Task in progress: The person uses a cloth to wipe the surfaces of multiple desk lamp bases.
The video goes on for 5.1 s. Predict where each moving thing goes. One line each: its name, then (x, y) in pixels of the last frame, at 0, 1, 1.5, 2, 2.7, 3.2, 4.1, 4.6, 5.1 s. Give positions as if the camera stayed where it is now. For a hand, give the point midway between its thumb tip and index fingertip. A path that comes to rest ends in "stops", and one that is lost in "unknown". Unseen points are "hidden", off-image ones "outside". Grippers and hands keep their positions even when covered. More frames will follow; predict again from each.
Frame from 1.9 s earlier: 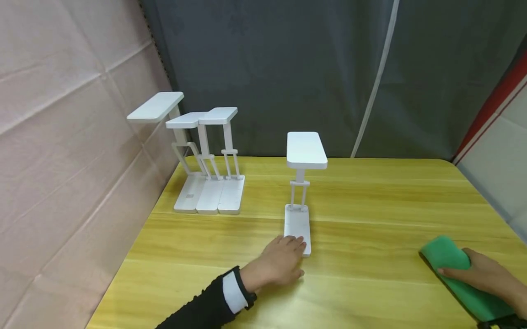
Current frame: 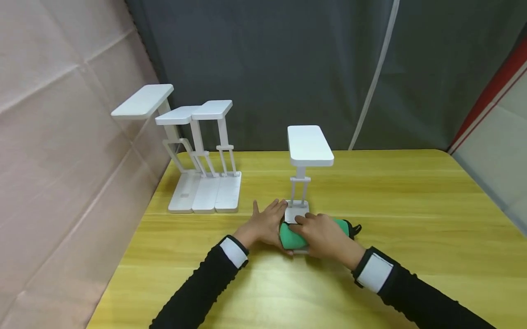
green cleaning cloth: (310, 234) (334, 217) (336, 268) (328, 261) (310, 218) (323, 247) (331, 251) (331, 205) (340, 238)
right hand: (299, 237) (325, 219) (326, 265) (314, 265) (300, 217) (316, 241) (328, 245) (320, 205) (330, 241)

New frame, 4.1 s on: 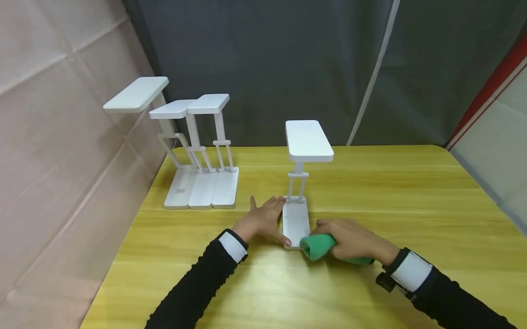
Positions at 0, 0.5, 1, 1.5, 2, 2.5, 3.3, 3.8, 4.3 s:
green cleaning cloth: (329, 248) (330, 202) (338, 234) (315, 212) (312, 216) (321, 249) (317, 245) (324, 214) (330, 256)
right hand: (326, 242) (318, 202) (327, 238) (303, 210) (303, 216) (312, 245) (308, 247) (315, 212) (327, 247)

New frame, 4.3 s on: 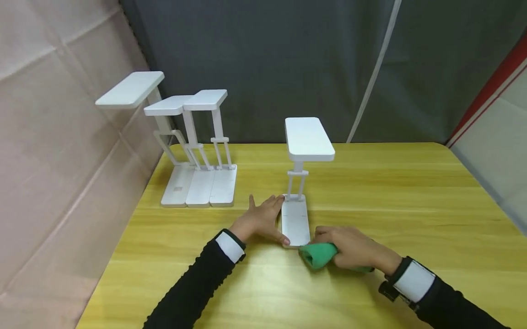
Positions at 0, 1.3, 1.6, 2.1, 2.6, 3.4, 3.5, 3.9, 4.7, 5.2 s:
green cleaning cloth: (329, 256) (315, 260) (328, 258) (318, 212) (322, 245) (313, 237) (317, 245) (323, 213) (332, 203) (336, 232)
right hand: (325, 246) (301, 263) (311, 260) (308, 212) (313, 246) (300, 237) (310, 242) (313, 211) (321, 200) (325, 231)

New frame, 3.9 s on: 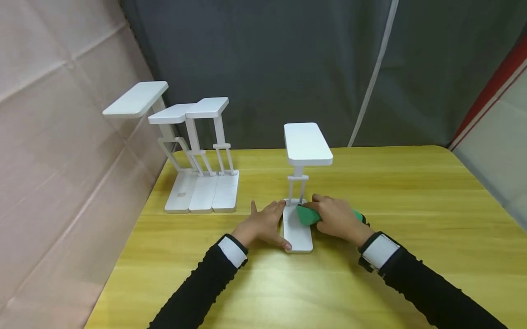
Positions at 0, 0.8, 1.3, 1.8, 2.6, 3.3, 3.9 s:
white folding desk lamp: (297, 184) (297, 184) (297, 184) (297, 184) (297, 184) (297, 184) (340, 170)
green cleaning cloth: (324, 217) (334, 206) (338, 235) (313, 260) (315, 216) (326, 272) (371, 288)
right hand: (314, 214) (323, 204) (327, 234) (299, 267) (304, 216) (320, 271) (362, 286)

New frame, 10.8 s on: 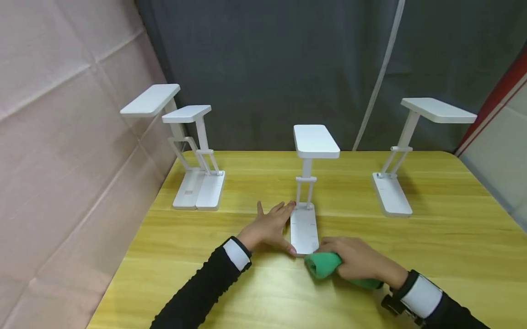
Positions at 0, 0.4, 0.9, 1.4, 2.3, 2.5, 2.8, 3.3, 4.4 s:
green cleaning cloth: (336, 268) (342, 211) (344, 233) (354, 254) (347, 243) (351, 257) (327, 277) (337, 268) (358, 245)
right hand: (331, 257) (332, 210) (332, 233) (345, 248) (334, 243) (337, 260) (313, 276) (318, 270) (343, 244)

